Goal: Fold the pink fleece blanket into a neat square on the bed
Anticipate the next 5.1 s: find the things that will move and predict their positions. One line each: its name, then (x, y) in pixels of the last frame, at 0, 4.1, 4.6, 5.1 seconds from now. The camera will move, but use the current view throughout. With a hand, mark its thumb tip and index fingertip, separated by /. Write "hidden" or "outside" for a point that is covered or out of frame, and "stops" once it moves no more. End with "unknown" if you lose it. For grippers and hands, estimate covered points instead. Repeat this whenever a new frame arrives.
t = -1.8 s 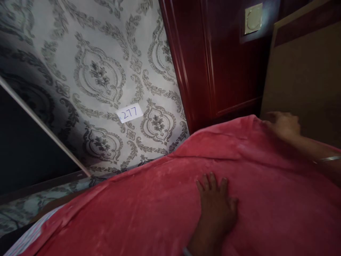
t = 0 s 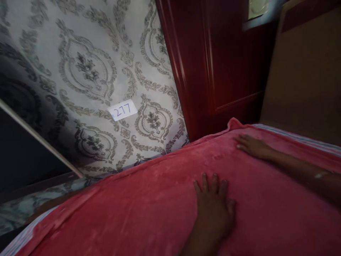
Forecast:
pink fleece blanket: (202, 203) (164, 238) (166, 236) (153, 239)
left hand: (237, 200)/(227, 180) (44, 233)/(44, 229) (60, 204)/(54, 204) (63, 211)/(66, 208)

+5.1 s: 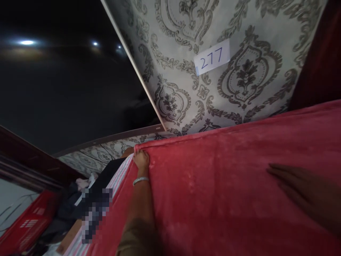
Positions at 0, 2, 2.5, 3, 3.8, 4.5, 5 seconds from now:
pink fleece blanket: (234, 192) (261, 228) (277, 254) outside outside stops
left hand: (144, 152)/(144, 152) (164, 211)/(159, 196) (163, 214)/(160, 199) (199, 204)/(190, 185) (195, 199)/(190, 182) (267, 169)/(255, 153) (263, 170)/(253, 154)

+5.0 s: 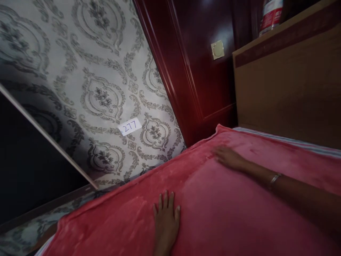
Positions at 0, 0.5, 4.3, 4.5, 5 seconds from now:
left hand: (175, 208)/(172, 194) (173, 208)/(171, 195) (193, 174)/(189, 166) (190, 173)/(187, 166) (165, 217)/(162, 203)
right hand: (218, 158)/(214, 153) (226, 143)/(225, 139) (283, 163)/(276, 153) (306, 168)/(300, 157) unknown

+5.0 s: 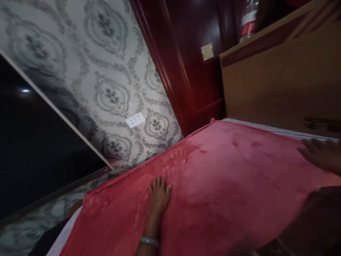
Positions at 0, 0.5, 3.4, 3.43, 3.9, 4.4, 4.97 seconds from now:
left hand: (168, 185)/(164, 177) (165, 190)/(161, 183) (138, 185)/(135, 181) stops

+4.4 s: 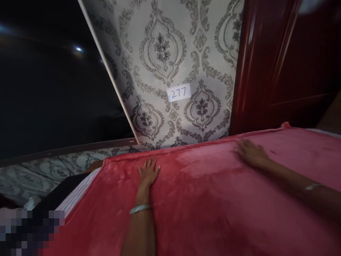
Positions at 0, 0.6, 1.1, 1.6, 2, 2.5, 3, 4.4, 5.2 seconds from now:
right hand: (234, 149)/(233, 144) (190, 176)/(189, 165) unknown

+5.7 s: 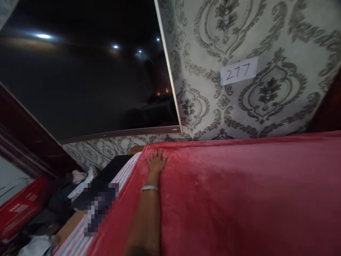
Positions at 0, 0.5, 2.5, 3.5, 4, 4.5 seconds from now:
left hand: (165, 156)/(161, 151) (171, 155)/(168, 154) outside/(277, 222) outside outside outside

